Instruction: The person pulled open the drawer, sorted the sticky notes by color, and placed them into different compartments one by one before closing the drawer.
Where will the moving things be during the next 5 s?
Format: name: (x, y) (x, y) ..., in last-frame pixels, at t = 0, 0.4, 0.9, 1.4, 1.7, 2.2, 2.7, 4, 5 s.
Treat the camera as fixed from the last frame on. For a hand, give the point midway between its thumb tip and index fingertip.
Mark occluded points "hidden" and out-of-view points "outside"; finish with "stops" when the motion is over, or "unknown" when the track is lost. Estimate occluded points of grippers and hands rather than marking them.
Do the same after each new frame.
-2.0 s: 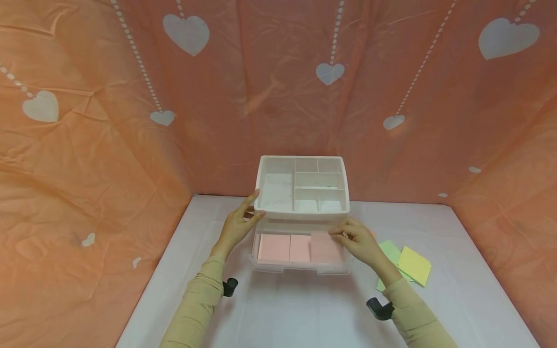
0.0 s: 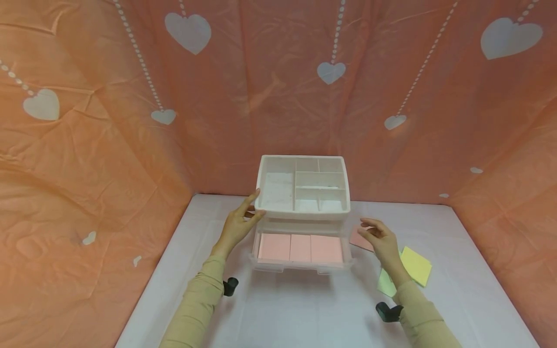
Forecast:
pink sticky note: (359, 240) (359, 240) (359, 240) (363, 238) (363, 237) (361, 237) (362, 237) (364, 230) (375, 212)
right hand: (357, 225) (365, 227) (370, 233) (373, 241) (372, 241) (370, 244) (370, 245) (375, 231) (387, 218)

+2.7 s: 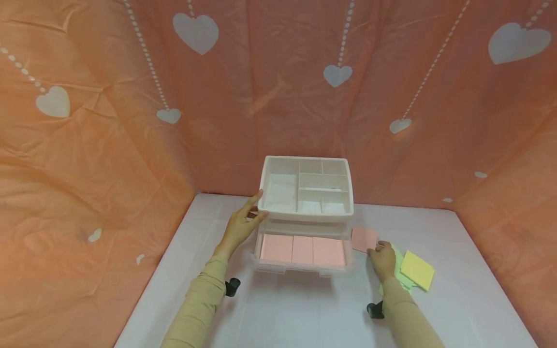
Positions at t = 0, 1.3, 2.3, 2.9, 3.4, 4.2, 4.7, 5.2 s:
pink sticky note: (365, 240) (367, 233) (380, 215) (378, 205) (354, 211) (322, 233) (305, 244) (302, 248)
right hand: (372, 247) (377, 234) (391, 221) (389, 212) (369, 210) (331, 220) (314, 229) (309, 235)

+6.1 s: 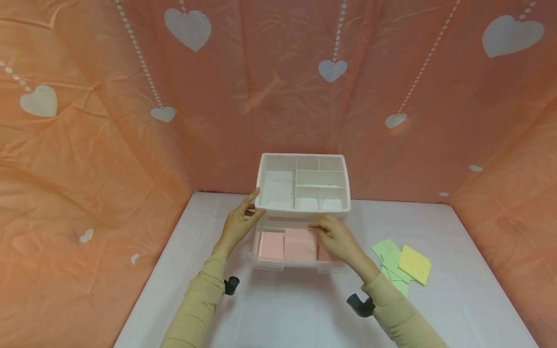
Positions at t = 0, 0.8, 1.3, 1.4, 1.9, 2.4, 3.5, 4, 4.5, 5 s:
clear plastic drawer: (300, 247) (300, 247) (300, 247) (300, 247) (300, 247) (300, 247) (301, 246) (300, 238) (301, 229) (302, 221)
right hand: (308, 228) (311, 229) (329, 226) (331, 226) (338, 236) (318, 266) (299, 276) (296, 264) (298, 245) (298, 234)

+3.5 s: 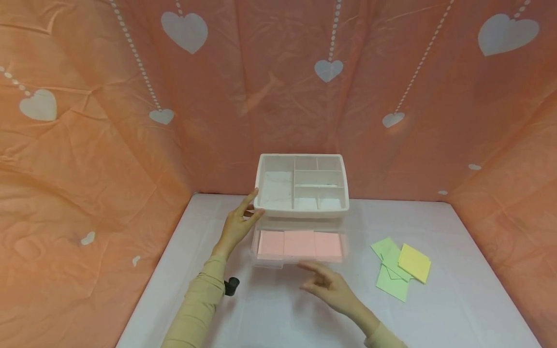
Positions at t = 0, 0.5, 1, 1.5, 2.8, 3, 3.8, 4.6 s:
clear plastic drawer: (299, 246) (299, 238) (300, 229) (300, 221) stops
right hand: (298, 275) (295, 263) (297, 245) (296, 234) (300, 244) (301, 244) (305, 243) (306, 244)

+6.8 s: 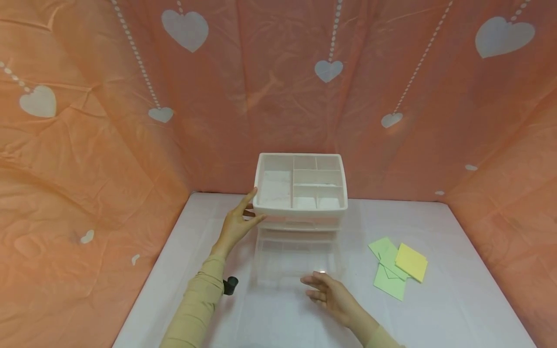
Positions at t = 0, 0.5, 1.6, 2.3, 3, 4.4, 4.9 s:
right hand: (304, 276) (304, 278) (312, 267) (358, 243) (403, 253) (419, 265) (415, 267)

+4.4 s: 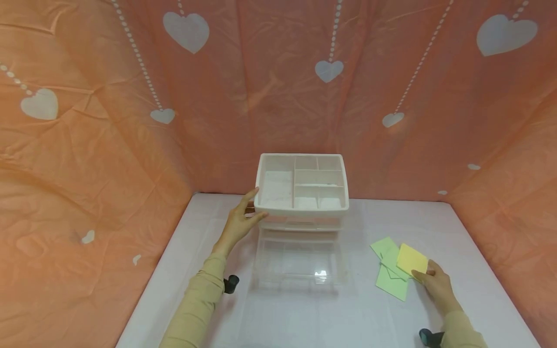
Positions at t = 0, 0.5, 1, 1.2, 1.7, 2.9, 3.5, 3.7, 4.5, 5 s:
yellow sticky note: (413, 261) (411, 262) (413, 263) (413, 264) (413, 264) (392, 248) (374, 242) (366, 241) (322, 249) (304, 246)
right hand: (421, 266) (417, 268) (420, 271) (423, 271) (425, 267) (410, 248) (390, 239) (380, 238) (333, 240) (314, 239)

